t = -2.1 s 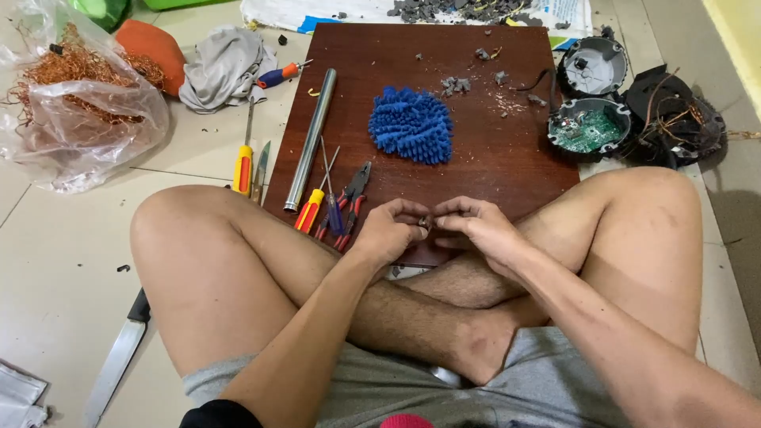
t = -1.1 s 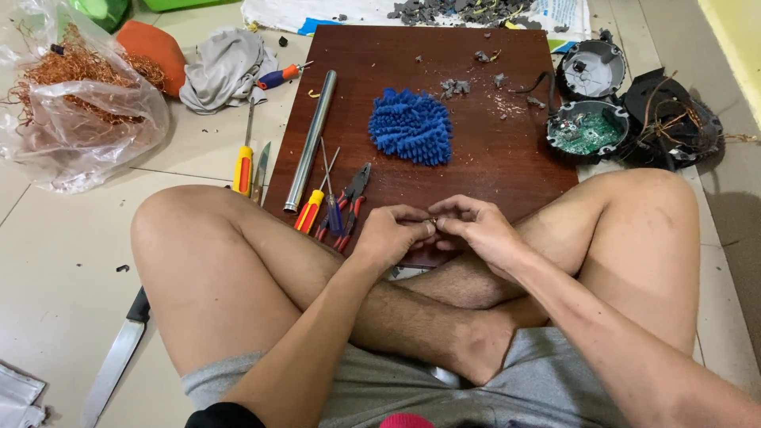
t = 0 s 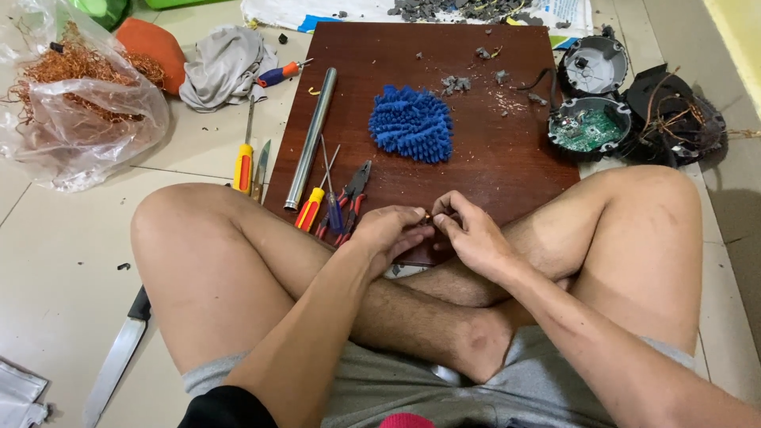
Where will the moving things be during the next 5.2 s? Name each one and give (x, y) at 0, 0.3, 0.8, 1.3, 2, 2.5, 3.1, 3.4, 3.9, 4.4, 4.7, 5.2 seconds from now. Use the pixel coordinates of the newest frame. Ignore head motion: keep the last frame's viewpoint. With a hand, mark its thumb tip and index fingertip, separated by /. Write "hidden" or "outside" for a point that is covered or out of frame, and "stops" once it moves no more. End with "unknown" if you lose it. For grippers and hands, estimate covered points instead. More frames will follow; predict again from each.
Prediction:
small copper-wound coil: (426, 218) (417, 214) (428, 219) (424, 224) (419, 217) (430, 234) (427, 231) (425, 228) (421, 228) (427, 231) (440, 223) (437, 219)
left hand: (419, 210)/(417, 212) (410, 207)/(410, 217) (422, 210)/(419, 209) (420, 213)/(412, 220) (415, 205)/(417, 217) (446, 244)/(435, 245) (423, 222)/(421, 226) (416, 217)/(415, 223) (413, 218)/(414, 221) (440, 250)/(437, 225) (442, 232)/(435, 223) (434, 213)/(430, 220)
right hand: (439, 220)/(432, 216) (434, 225)/(427, 220) (438, 223)/(437, 231) (432, 228)/(434, 236) (447, 216)/(444, 221) (462, 195)/(456, 200) (441, 211)/(441, 216) (436, 215)/(436, 222) (439, 214)/(437, 223) (438, 236)/(437, 228) (435, 222)/(439, 226) (438, 218)/(444, 219)

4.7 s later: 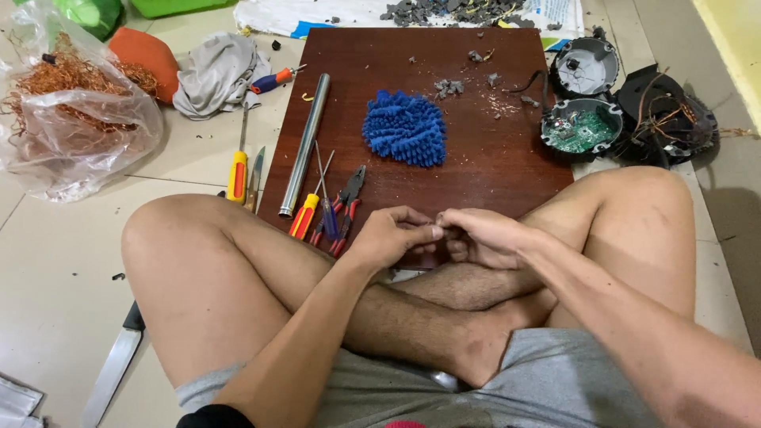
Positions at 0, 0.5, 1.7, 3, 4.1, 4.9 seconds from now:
small copper-wound coil: (436, 226) (434, 222) (436, 236) (423, 222) (411, 212) (413, 215)
thin copper wire strand: hidden hidden (436, 224) hidden (425, 214) (427, 212)
left hand: (439, 235)/(432, 225) (431, 216)/(427, 222) (435, 235)/(433, 233) (421, 210)/(416, 219) (404, 205)/(402, 212) (410, 210)/(404, 211)
right hand: (432, 225)/(436, 229) (435, 221)/(440, 222) (439, 217)/(443, 224) (430, 230)/(429, 218) (460, 206)/(467, 210) (444, 198)/(460, 164)

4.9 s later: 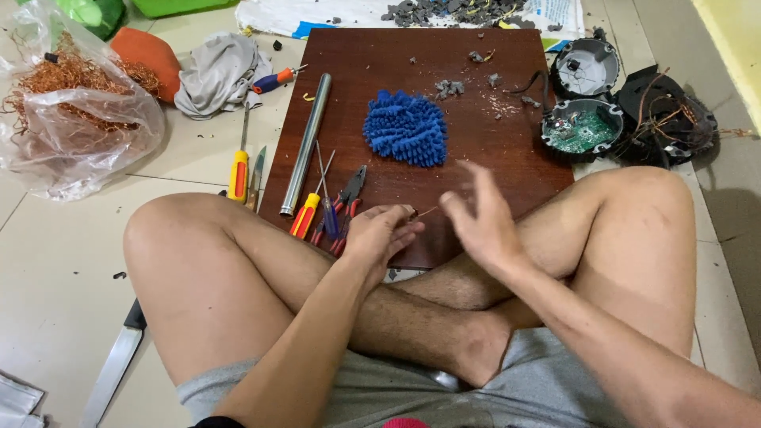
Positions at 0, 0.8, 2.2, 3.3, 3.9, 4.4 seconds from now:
small copper-wound coil: (413, 215) (422, 232) (402, 205) (414, 228) (415, 221) (423, 229)
thin copper wire strand: (427, 212) hidden (457, 184) (422, 226) hidden hidden
left hand: (409, 210)/(403, 211) (421, 227)/(414, 224) (412, 220)/(405, 202) (418, 235)/(419, 217) (410, 221)/(407, 216) (419, 230)/(413, 226)
right hand: (443, 198)/(459, 164) (430, 238)/(437, 239) (520, 161)/(526, 174) (428, 221)/(438, 238) (429, 221)/(424, 231) (438, 236)/(441, 227)

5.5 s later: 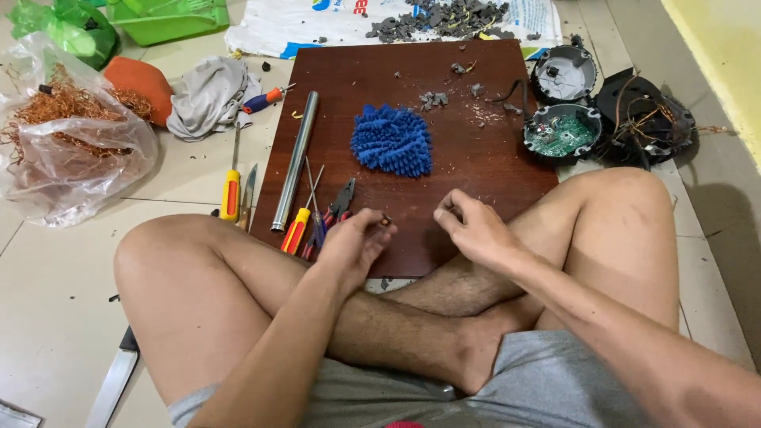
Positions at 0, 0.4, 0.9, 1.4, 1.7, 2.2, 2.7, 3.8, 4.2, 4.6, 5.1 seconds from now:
small copper-wound coil: (385, 221) (407, 233) (412, 238) (392, 230) (431, 207) (416, 269) (403, 225) (394, 224) (393, 216) (399, 218) (379, 199)
thin copper wire strand: (419, 219) (471, 207) (429, 221) (427, 201) (453, 187) (454, 192) (455, 197) (402, 226) (411, 223) (437, 217) (433, 188)
left hand: (379, 216)/(376, 217) (403, 224)/(398, 225) (411, 247)/(413, 230) (398, 241)/(400, 226) (394, 231)/(397, 220) (431, 254)/(428, 243) (414, 229)/(404, 218) (389, 214)/(391, 215) (391, 212)/(394, 217) (387, 210)/(392, 221) (370, 196)/(371, 201)
right hand: (438, 217)/(435, 218) (423, 244)/(435, 256) (440, 214)/(434, 226) (452, 177)/(452, 193) (486, 161)/(477, 170) (425, 189)/(428, 209) (515, 156)/(518, 167) (414, 226)/(410, 238) (417, 218)/(421, 231) (460, 198)/(461, 213) (473, 177)/(472, 191)

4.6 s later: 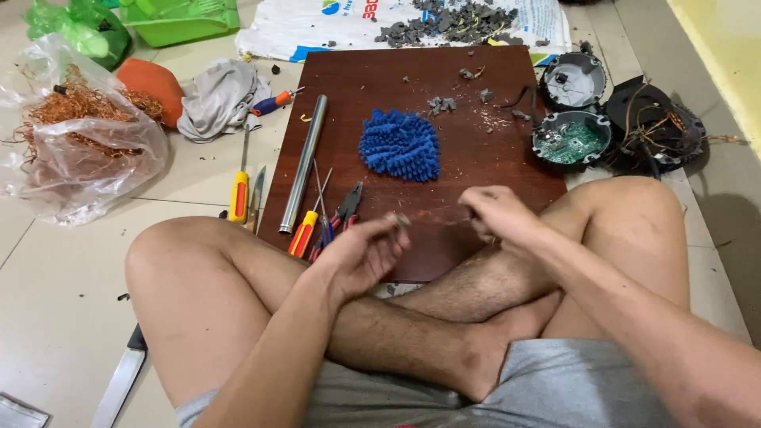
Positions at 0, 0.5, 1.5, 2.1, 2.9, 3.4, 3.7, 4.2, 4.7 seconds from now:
small copper-wound coil: (402, 221) (382, 201) (392, 238) (389, 236) (390, 243) (396, 241) (399, 240) (405, 238) (385, 228)
thin copper wire strand: (440, 220) (436, 191) (436, 211) (424, 206) (410, 230) (484, 212) (459, 223) (416, 242) (424, 244)
left hand: (390, 212)/(394, 224) (373, 198)/(374, 203) (395, 236)/(391, 235) (382, 231)/(388, 233) (383, 238)/(391, 240) (394, 241)/(397, 239) (414, 248)/(405, 244) (401, 232)/(401, 232) (382, 223)/(382, 230)
right hand: (463, 201)/(464, 217) (476, 180)/(475, 195) (476, 205)/(477, 201) (576, 115)/(566, 100) outside (626, 144)/(637, 121) (412, 261)/(402, 244) (427, 247)/(427, 252) (441, 247)/(450, 254)

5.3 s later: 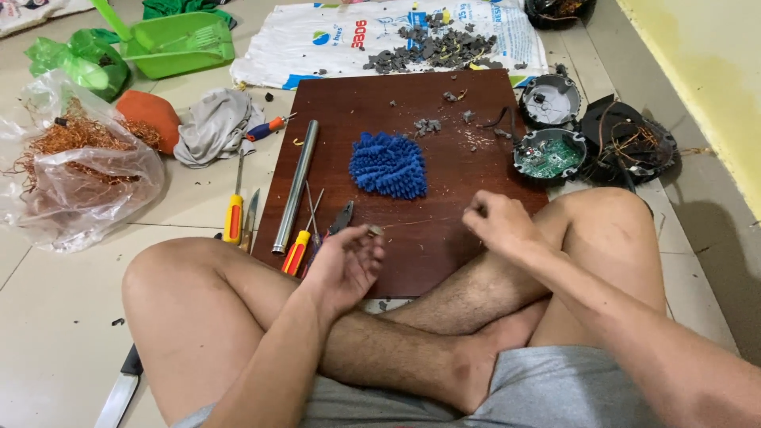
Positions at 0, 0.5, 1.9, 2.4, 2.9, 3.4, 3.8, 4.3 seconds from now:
small copper-wound coil: (373, 231) (401, 249) (396, 261) (389, 254) (393, 248) (388, 251) (397, 252) (374, 237)
thin copper wire strand: (419, 221) (413, 248) (444, 231) (405, 251) (405, 249) (406, 252) (411, 247) (412, 244)
left hand: (363, 225)/(370, 232) (408, 258)/(399, 253) (396, 265)/(392, 270) (390, 253)/(383, 250) (383, 244)/(391, 241) (384, 241)/(392, 244) (397, 254)/(396, 251) (371, 237)/(391, 238)
right hand: (466, 221)/(467, 222) (421, 245)/(430, 250) (488, 203)/(493, 197) (403, 234)/(409, 246) (413, 254)/(409, 263) (423, 251)/(422, 262) (427, 246)/(422, 250) (431, 245)/(436, 259)

